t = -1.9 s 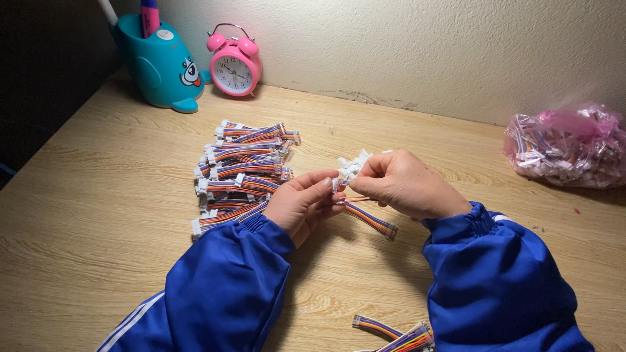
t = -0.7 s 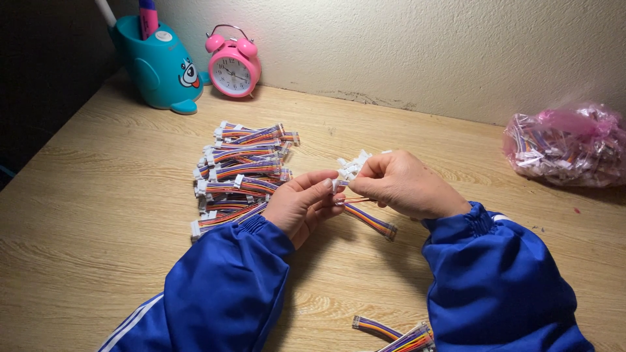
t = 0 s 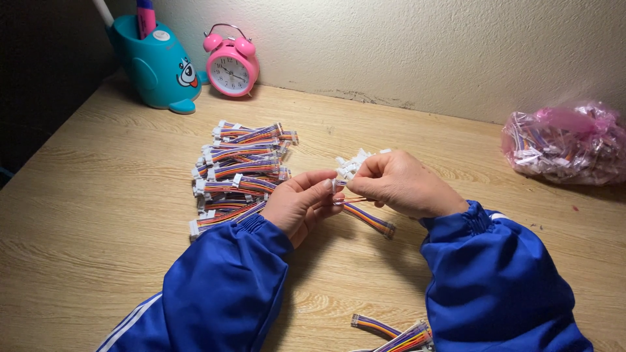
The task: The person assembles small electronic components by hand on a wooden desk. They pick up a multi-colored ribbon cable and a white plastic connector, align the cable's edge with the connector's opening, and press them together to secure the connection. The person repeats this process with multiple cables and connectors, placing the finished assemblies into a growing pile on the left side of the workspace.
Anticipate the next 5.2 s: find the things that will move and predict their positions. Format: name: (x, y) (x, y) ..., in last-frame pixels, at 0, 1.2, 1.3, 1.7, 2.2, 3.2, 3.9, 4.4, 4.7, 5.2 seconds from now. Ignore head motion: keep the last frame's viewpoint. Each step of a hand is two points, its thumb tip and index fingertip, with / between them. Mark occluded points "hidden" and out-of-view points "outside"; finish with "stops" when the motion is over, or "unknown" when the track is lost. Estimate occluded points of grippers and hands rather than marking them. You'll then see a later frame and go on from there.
white plastic connector: (334, 185) hidden hidden hidden (325, 174) stops
multi-colored ribbon cable: (353, 192) (345, 190) (341, 186) (340, 180) (343, 179) stops
left hand: (331, 183)/(335, 175) (333, 181)/(326, 174) (331, 177)/(324, 170) (333, 170)/(328, 163) (323, 174)/(327, 161) stops
right hand: (349, 189)/(356, 192) (341, 189)/(341, 189) (339, 184)/(340, 185) (336, 179)/(343, 179) (342, 177)/(347, 178) (344, 178)/(348, 180) stops

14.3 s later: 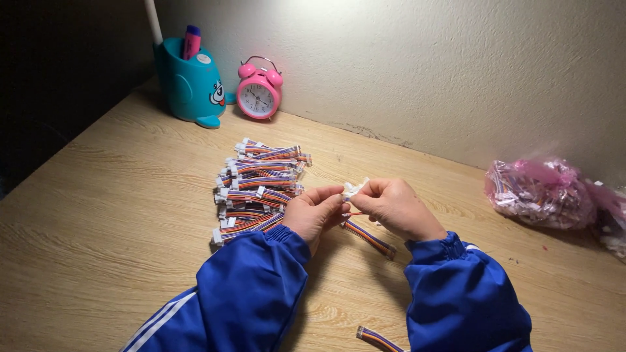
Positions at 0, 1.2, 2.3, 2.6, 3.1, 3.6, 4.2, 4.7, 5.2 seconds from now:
right hand: (353, 204)/(356, 207) (363, 210)/(365, 212) (367, 211)/(369, 213) (365, 211)/(367, 213) (360, 212)/(362, 216) stops

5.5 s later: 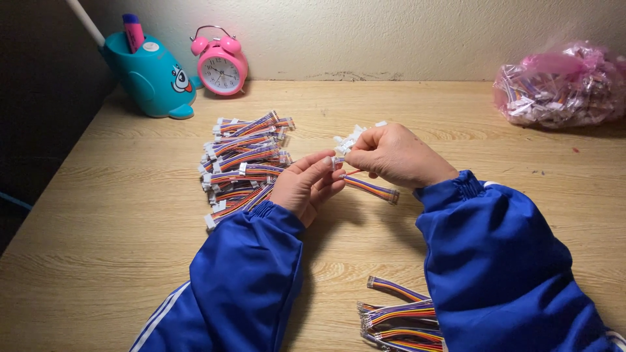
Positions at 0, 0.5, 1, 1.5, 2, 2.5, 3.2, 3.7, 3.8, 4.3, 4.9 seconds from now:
white plastic connector: (334, 162) (336, 163) (354, 154) stops
multi-colored ribbon cable: (352, 166) (354, 167) (373, 161) stops
left hand: (329, 160)/(331, 153) (331, 160)/(334, 153) (352, 153)/(353, 146) (348, 156)/(352, 149) (349, 155)/(353, 149) (349, 156)/(351, 150) (350, 155)/(352, 150) (351, 155)/(353, 151) (351, 155)/(352, 151) (353, 156)/(354, 151) (354, 159)/(352, 151)
right hand: (346, 164)/(351, 163) (348, 165)/(354, 165) (374, 158)/(377, 160) stops

